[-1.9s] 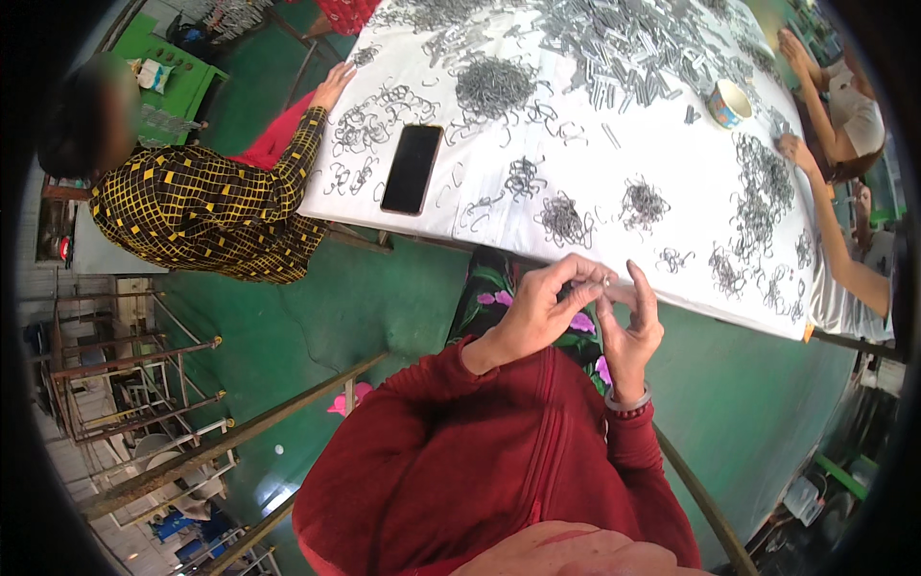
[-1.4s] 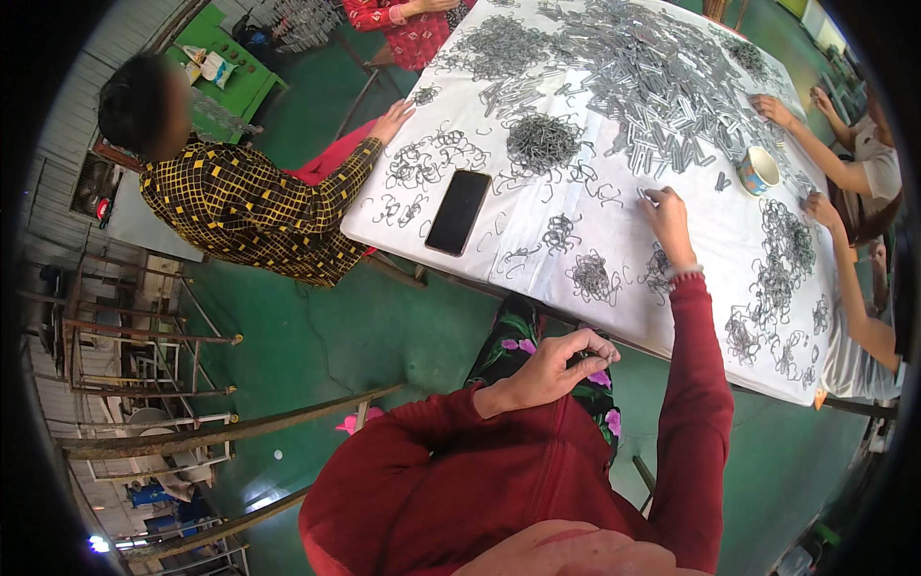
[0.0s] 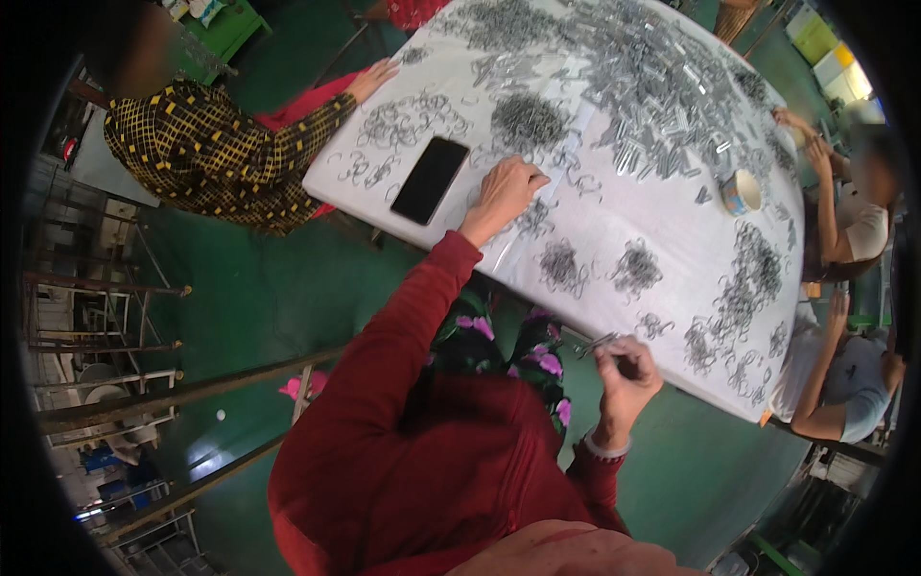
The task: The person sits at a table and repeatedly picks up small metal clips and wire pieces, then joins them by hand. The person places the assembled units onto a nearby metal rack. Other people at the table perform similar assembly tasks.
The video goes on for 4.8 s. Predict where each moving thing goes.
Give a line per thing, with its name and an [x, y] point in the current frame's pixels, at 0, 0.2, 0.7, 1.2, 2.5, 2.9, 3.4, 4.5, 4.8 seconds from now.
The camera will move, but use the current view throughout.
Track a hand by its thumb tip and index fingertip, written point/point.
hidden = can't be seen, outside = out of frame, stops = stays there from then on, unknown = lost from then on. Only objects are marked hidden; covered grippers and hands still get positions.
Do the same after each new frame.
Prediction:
chain of metal clips and wire hooks: [587, 347] [595, 342] [593, 350] [578, 370] [589, 349] [576, 346] [577, 334] [570, 326] [564, 337]
flat slotted metal clip: [602, 341] [619, 336] [621, 355] [595, 372] hidden hidden hidden hidden hidden
flat slotted metal clip: hidden hidden hidden hidden hidden hidden [630, 218] [581, 323] [571, 333]
curved wire hook: hidden hidden hidden [564, 177] [588, 348] hidden hidden hidden hidden
left hand: [545, 191]/[537, 184] [545, 163]/[540, 161] [544, 149]/[541, 142] [565, 188]/[564, 186] [581, 349]/[582, 342] [570, 351]/[569, 342] [572, 340]/[571, 331] [553, 160]/[544, 159] [549, 155]/[549, 149]
right hand: [598, 354]/[612, 343] [601, 351]/[612, 341] [592, 360]/[602, 353] [585, 372]/[598, 365] [590, 359]/[613, 339] [655, 197]/[657, 195] [630, 227]/[634, 215] [571, 334]/[582, 328] [561, 338]/[571, 332]

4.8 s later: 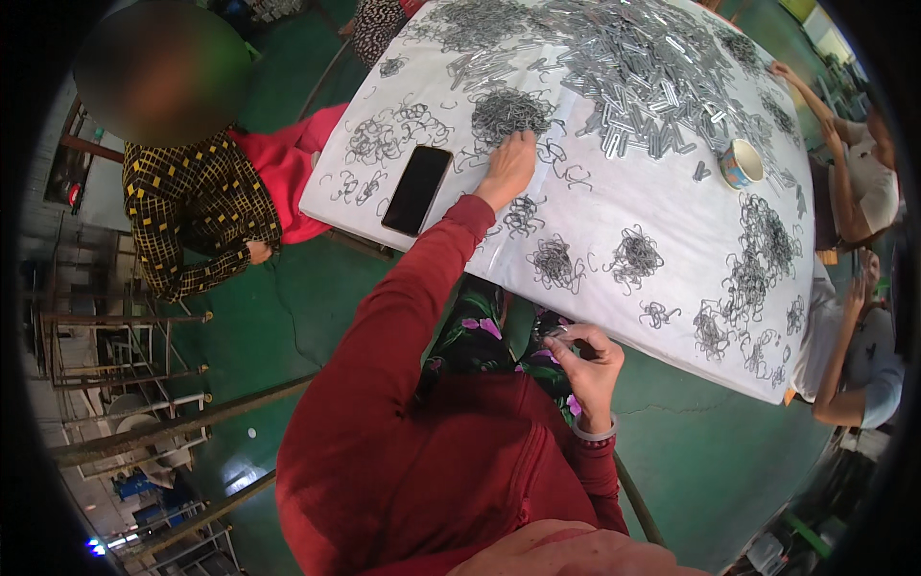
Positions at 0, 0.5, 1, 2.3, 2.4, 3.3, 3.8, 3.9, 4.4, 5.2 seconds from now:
chain of metal clips and wire hooks: [551, 340] [541, 339] [555, 335] [580, 314] [583, 321] [570, 327] [564, 328] [566, 331] [578, 323] [560, 334]
flat slotted metal clip: hidden hidden hidden [601, 276] [599, 302] [577, 323] [573, 320] [575, 322] hidden hidden
curved wire hook: hidden [576, 257] [558, 325] hidden hidden hidden hidden hidden hidden hidden
curved wire hook: hidden hidden hidden hidden hidden hidden [575, 256] [575, 278] [579, 315] hidden
left hand: [528, 149]/[528, 143] [562, 264]/[567, 259] [547, 332]/[543, 323] [567, 324]/[563, 317] [570, 327]/[566, 318] [536, 159]/[534, 155] [562, 259]/[566, 256] [562, 284]/[569, 281] [567, 320]/[566, 316] [556, 338]/[552, 332]
right hand: [549, 341]/[558, 334] [549, 346]/[551, 336] [546, 342]/[571, 307] [602, 281]/[607, 260] [595, 310]/[604, 288] [572, 340]/[578, 323] [571, 334]/[577, 319] [572, 334]/[580, 317] [566, 339]/[589, 315] [659, 149]/[657, 140]

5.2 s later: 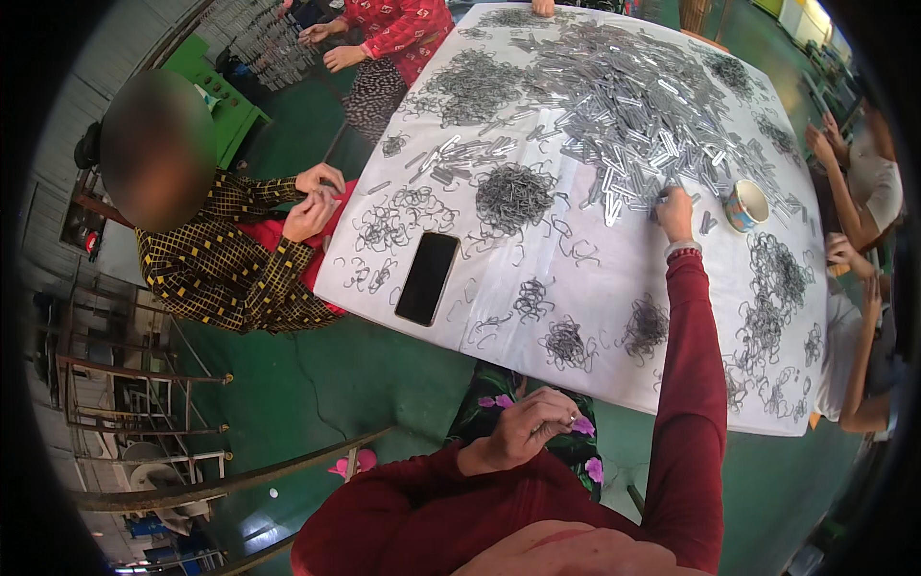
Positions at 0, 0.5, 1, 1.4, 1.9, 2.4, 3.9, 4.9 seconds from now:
chain of metal clips and wire hooks: [573, 419] [562, 430] [566, 425] [579, 402] [580, 412] [569, 412] [569, 418] [554, 385]
flat slotted metal clip: hidden hidden [618, 241] [593, 383] [595, 403] [575, 406] hidden hidden
left hand: [569, 423]/[565, 419] [555, 428]/[554, 427] [561, 428]/[555, 428] [572, 417]/[567, 412] [569, 420]/[566, 412] [503, 246]/[496, 243] [556, 417]/[561, 409] [542, 390]/[542, 387]
right hand: [665, 203]/[662, 193] [648, 226]/[648, 220] [630, 252]/[625, 236] [592, 392]/[596, 381] [591, 411]/[594, 408] [565, 424]/[572, 414] [581, 416]/[606, 380] [641, 223]/[642, 216]

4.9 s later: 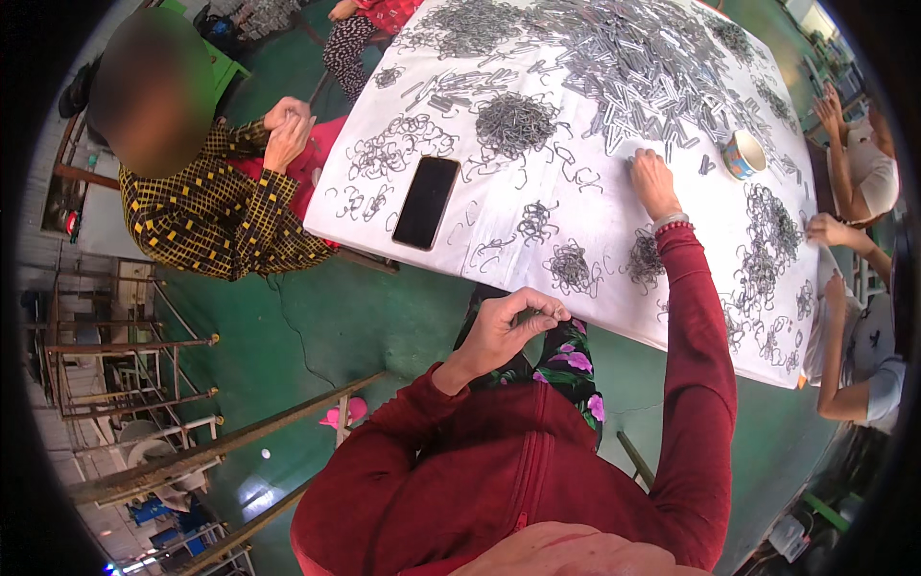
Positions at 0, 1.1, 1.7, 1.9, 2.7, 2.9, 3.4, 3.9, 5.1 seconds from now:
chain of metal clips and wire hooks: [563, 314] [593, 315] [580, 308] [584, 303] [707, 310] [728, 335] [710, 455] outside outside
curved wire hook: hidden hidden [522, 158] [558, 215] [692, 354] [713, 381] hidden hidden hidden
left hand: [550, 319]/[551, 316] [511, 189]/[508, 185] [514, 161]/[512, 157] [552, 213]/[554, 213] [671, 382]/[677, 367] [692, 402]/[702, 386] [524, 183]/[535, 178] [506, 145]/[505, 140] [702, 310]/[700, 301]
right hand: [641, 168]/[642, 162] [591, 322]/[598, 309] [580, 325]/[584, 314] [587, 328]/[591, 310] [667, 365]/[686, 349] [692, 380]/[707, 370] unknown

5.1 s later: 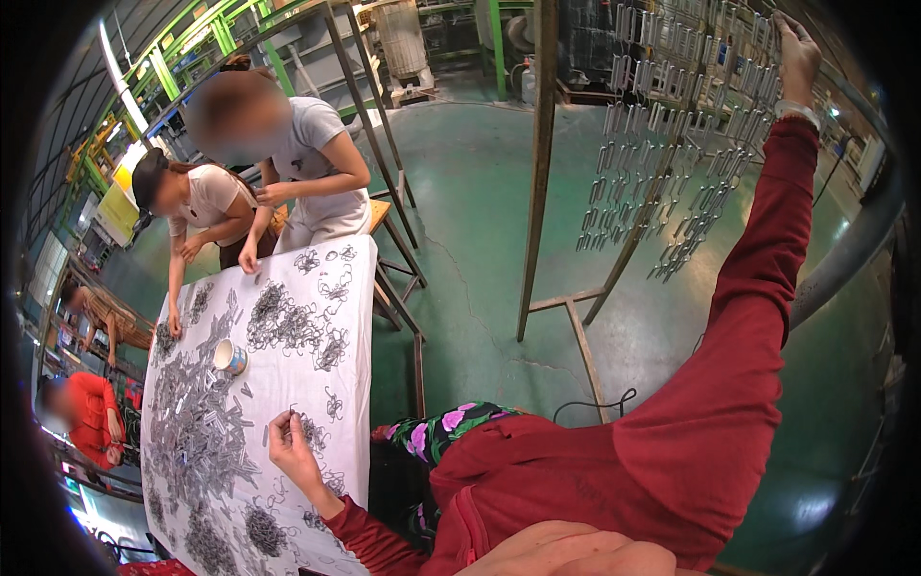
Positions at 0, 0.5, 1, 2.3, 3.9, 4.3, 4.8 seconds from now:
chain of metal clips and wire hooks: [731, 166] [713, 197] hidden hidden hidden hidden hidden
curved wire hook: [292, 413] [284, 411] hidden [286, 488] hidden hidden hidden
handful of metal clips: hidden hidden hidden hidden [203, 420] [212, 415] [250, 450]
left hand: [292, 416]/[291, 416] [285, 423]/[283, 422] [310, 472]/[304, 469] [296, 489]/[296, 487] [391, 427]/[381, 425] [393, 430]/[385, 426] [383, 445]/[373, 446]

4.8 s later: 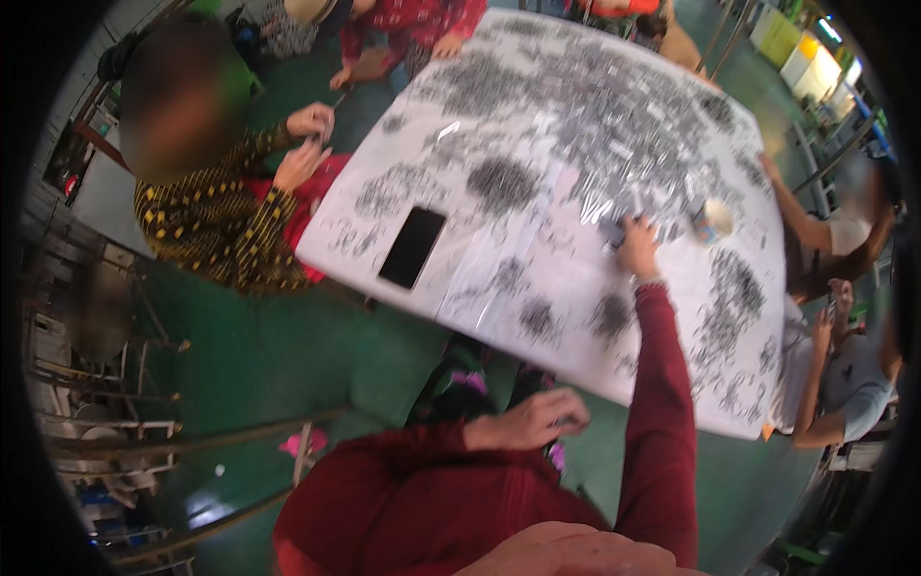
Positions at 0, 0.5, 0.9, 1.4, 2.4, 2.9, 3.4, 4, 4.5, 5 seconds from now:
curved wire hook: hidden [582, 426] [576, 418] [591, 394] hidden hidden hidden hidden hidden hidden
handful of metal clips: [622, 230] [623, 254] stops
flat slotted metal clip: hidden hidden [656, 271] [612, 379] [594, 392] [573, 385] [581, 377] hidden hidden hidden
curved wire hook: hidden hidden hidden hidden [496, 212] [570, 380] [574, 372] [566, 377] [580, 385] hidden
left hand: [577, 433]/[581, 424] [572, 433]/[568, 426] [568, 425]/[563, 420] [580, 401]/[580, 391] [497, 222]/[496, 216] [566, 384]/[570, 379] [562, 378]/[567, 375] [551, 378]/[553, 375] [575, 391]/[575, 374] [529, 290]/[528, 280]
right hand: [631, 249]/[631, 223] [657, 257]/[657, 255] [653, 274]/[657, 268] [606, 389]/[618, 366] [591, 401]/[601, 380] [571, 393]/[586, 381] [594, 379]/[604, 366] [625, 269]/[623, 265] [597, 384]/[604, 378] [588, 388]/[597, 380]

